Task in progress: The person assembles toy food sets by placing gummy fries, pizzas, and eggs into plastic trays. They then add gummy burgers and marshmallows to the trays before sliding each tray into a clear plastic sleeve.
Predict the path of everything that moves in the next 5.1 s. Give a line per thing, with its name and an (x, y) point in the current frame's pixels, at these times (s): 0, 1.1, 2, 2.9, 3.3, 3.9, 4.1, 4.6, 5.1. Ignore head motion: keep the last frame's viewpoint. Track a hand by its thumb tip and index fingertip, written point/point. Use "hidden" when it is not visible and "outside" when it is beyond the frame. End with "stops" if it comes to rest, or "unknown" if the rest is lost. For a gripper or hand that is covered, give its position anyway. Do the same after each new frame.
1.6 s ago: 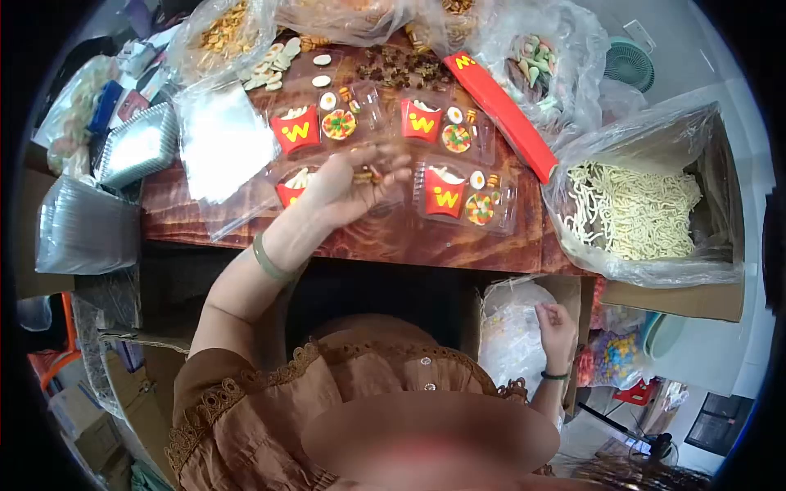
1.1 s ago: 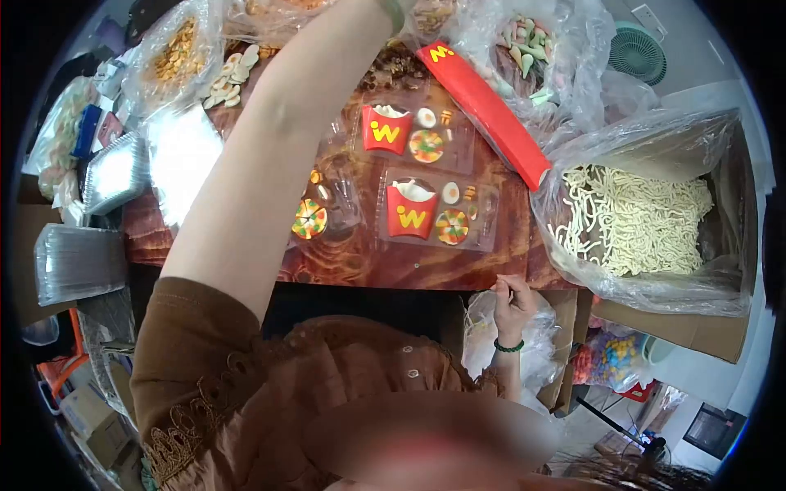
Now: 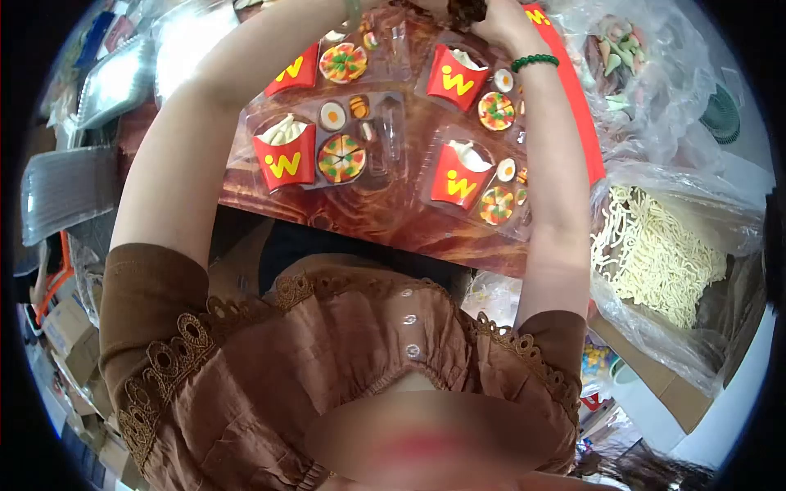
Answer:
handful of brown cola gummies: (464, 12) outside (399, 139) (316, 199) (317, 201) (326, 199) (329, 198) (344, 181) (327, 169)
left hand: (387, 24)/(403, 26) outside (396, 109)/(424, 109) (306, 180)/(333, 172) (305, 180)/(334, 172) (315, 176)/(347, 168) (316, 175)/(347, 163) (343, 159)/(358, 149) (324, 142)/(346, 133)
right hand: (480, 15)/outside outside (428, 142)/(425, 119) (370, 161)/(375, 148) (374, 167)/(362, 155) (351, 203)/(346, 189) (356, 177)/(351, 165) (357, 154)/(363, 145) (366, 70)/(380, 68)

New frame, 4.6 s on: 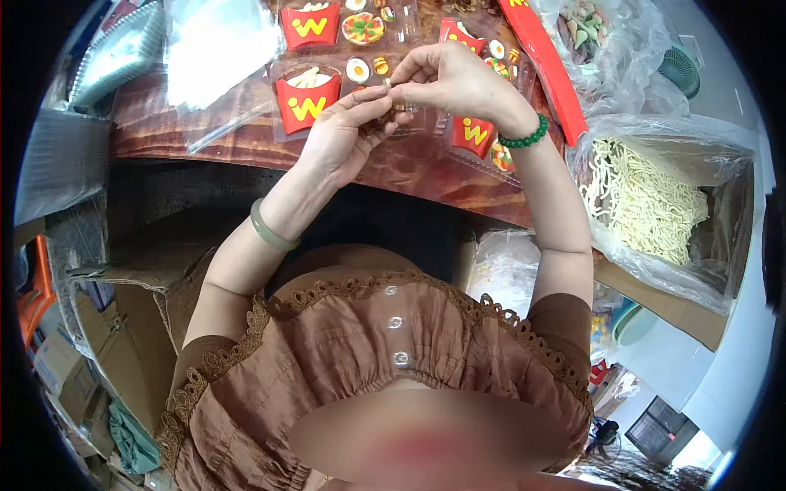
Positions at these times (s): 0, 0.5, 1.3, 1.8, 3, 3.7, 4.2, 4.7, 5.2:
handful of brown cola gummies: (378, 119) (366, 105) (395, 100) (432, 130) (467, 135) (483, 155) (496, 166) (476, 168) (478, 167)
left hand: (380, 96)/(391, 90) (366, 76)/(383, 73) (391, 71)/(417, 72) (438, 100)/(459, 107) (472, 106)/(495, 117) (488, 125)/(512, 143) (501, 136)/(523, 156) (489, 147)/(506, 160) (491, 147)/(505, 159)
right hand: (396, 89)/(398, 85) (389, 31)/(399, 32) (431, 83)/(427, 75) (473, 118)/(468, 106) (520, 106)/(520, 96) (522, 145)/(517, 133) (528, 164)/(528, 154) (527, 186)/(527, 177) (526, 177)/(527, 169)

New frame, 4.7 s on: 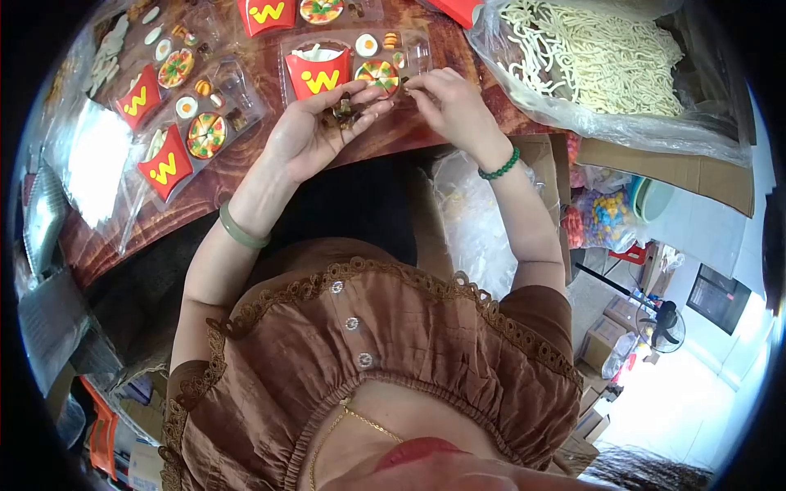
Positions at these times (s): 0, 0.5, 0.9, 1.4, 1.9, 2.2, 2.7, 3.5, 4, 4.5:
handful of brown cola gummies: (341, 114) (345, 111) (344, 111) (339, 101) outside outside hidden hidden hidden hidden
left hand: (336, 85)/(369, 85) (340, 84)/(369, 84) (339, 83)/(367, 83) (335, 72)/(365, 70) outside outside outside outside outside outside
right hand: (417, 97)/(412, 88) (414, 89)/(410, 79) (413, 84)/(417, 76) (411, 89)/(410, 78) (467, 100)/(469, 87) (463, 93)/(466, 81) (465, 100)/(469, 89) outside outside outside

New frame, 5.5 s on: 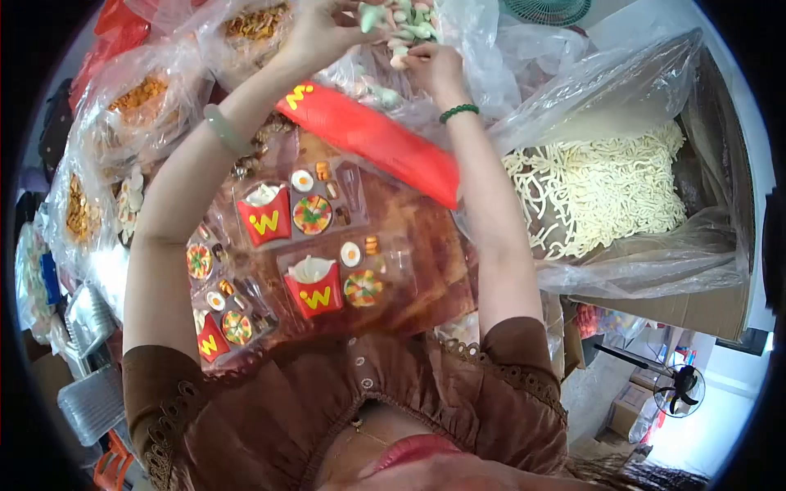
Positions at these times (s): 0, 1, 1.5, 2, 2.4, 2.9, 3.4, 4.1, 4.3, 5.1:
cream cone marshmallow: (398, 58) (340, 184) stops
green cone marshmallow: hidden (345, 149) (400, 246) (392, 258) stops
green cone marshmallow: (371, 17) (282, 220) (285, 259) (265, 293) (205, 225) (212, 223) stops
pink cone marshmallow: hidden hidden hidden hidden (176, 394) (192, 379) (221, 358) hidden hidden hidden
left hand: (385, 45)/(386, 15) (295, 247)/(281, 216) (290, 286)/(284, 262) (257, 331)/(266, 327) (197, 344)/(162, 341) (221, 332)/(162, 343) (186, 373)/(156, 370) (145, 371)/(126, 371) (147, 342)/(129, 337) (108, 354)/(95, 355)
right hand: (402, 59)/(409, 54) (338, 172)/(357, 161) (404, 269)/(415, 259) (274, 334)/(271, 311) (207, 258)/(213, 236) (215, 330)/(210, 318) (244, 335)/(252, 323) (141, 324)/(135, 311) (128, 295)/(122, 280) (93, 346)/(93, 329)

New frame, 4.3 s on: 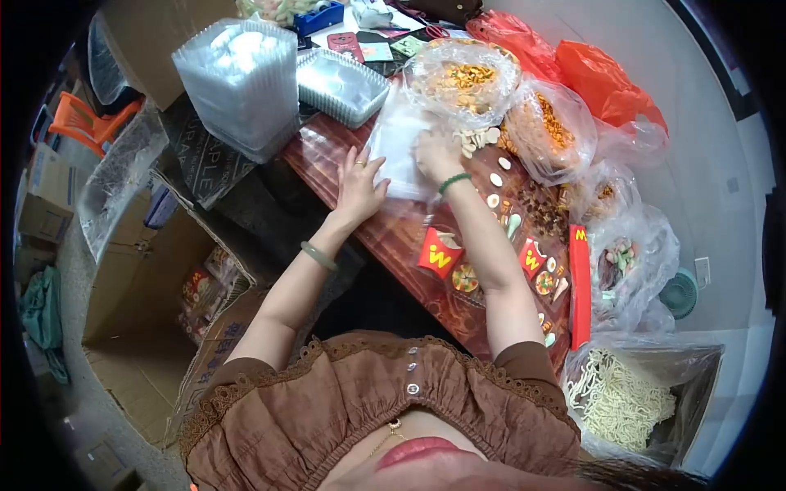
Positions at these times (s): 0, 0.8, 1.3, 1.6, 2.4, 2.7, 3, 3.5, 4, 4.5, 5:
clear tray of toy food gummies: (457, 268) (457, 268) (457, 268) (457, 268) (457, 268) (457, 268) (456, 263) (452, 268) (448, 266) (439, 266) (436, 265)
clear plastic tray lid: hidden hidden (333, 77) (331, 76) (431, 128) (473, 256) (463, 266) (460, 270) (455, 267) (447, 269) (443, 268)
left hand: (383, 181)/(380, 157) (340, 123)/(329, 102) (336, 122)/(338, 98) (331, 121)/(335, 101) (371, 105)/(372, 91) (445, 220)/(440, 213) (428, 218)/(421, 192) (396, 192)/(397, 184) (404, 200)/(402, 186) (405, 203)/(403, 188) (415, 216)/(407, 210)
right hand: (410, 148)/(419, 139) (337, 98)/(347, 97) (339, 95)/(351, 95) (339, 99)/(349, 94) (491, 122)/(479, 124) (471, 289)/(499, 214) (453, 294)/(466, 237) (449, 299)/(459, 243) (439, 294)/(455, 240) (436, 291)/(444, 239) (433, 289)/(440, 240)

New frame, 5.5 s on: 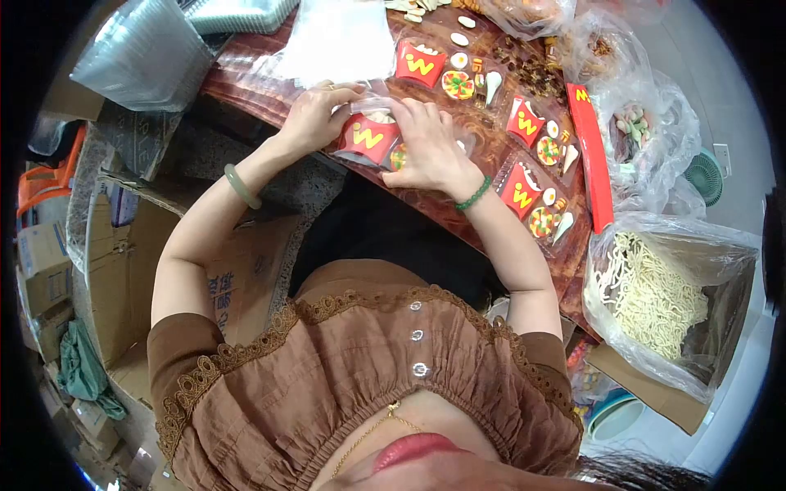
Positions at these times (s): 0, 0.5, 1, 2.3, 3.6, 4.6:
clear tray of toy food gummies: (395, 145) (396, 139) (366, 131) (425, 223) stops
clear plastic tray lid: (395, 142) (395, 136) (365, 129) (429, 230) (429, 221) (422, 226)
clear plastic sleeve: (334, 101) (336, 109) (349, 122) (433, 210) (431, 206) (426, 211)
left hand: (354, 106)/(360, 88) (326, 122)/(331, 112) (348, 131)/(354, 104) (424, 129)/(432, 132) (419, 126)/(432, 127) (412, 129)/(425, 134)
right hand: (389, 173)/(389, 96) (386, 163)/(396, 103) (361, 171)/(393, 91) (473, 140)/(483, 128) (441, 190)/(447, 169) (424, 191)/(436, 182)

